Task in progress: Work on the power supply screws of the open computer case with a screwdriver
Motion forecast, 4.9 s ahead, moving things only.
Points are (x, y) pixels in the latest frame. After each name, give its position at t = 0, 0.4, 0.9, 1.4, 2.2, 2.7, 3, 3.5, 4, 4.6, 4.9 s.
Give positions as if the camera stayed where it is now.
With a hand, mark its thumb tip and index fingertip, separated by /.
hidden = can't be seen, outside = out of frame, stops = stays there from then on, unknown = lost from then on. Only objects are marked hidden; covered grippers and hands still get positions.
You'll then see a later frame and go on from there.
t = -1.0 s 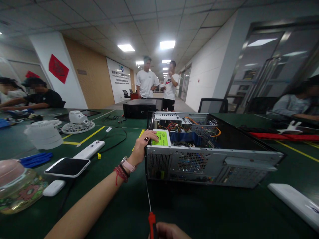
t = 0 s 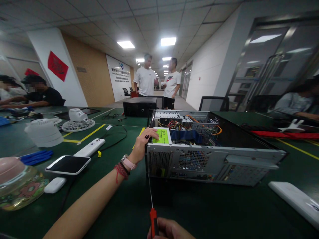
right hand: outside/(146, 235) outside/(147, 236) (154, 238)/(148, 233) outside/(144, 236) outside outside/(148, 234) outside/(144, 236) outside outside/(147, 237) outside outside

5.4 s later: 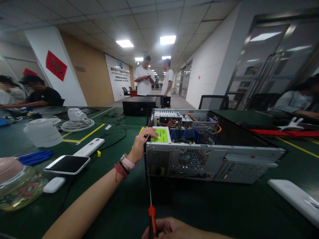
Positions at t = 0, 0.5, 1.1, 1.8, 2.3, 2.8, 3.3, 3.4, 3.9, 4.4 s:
right hand: outside outside/(144, 238) outside outside outside/(149, 237) outside outside/(146, 236) outside outside/(143, 238) outside/(142, 236)

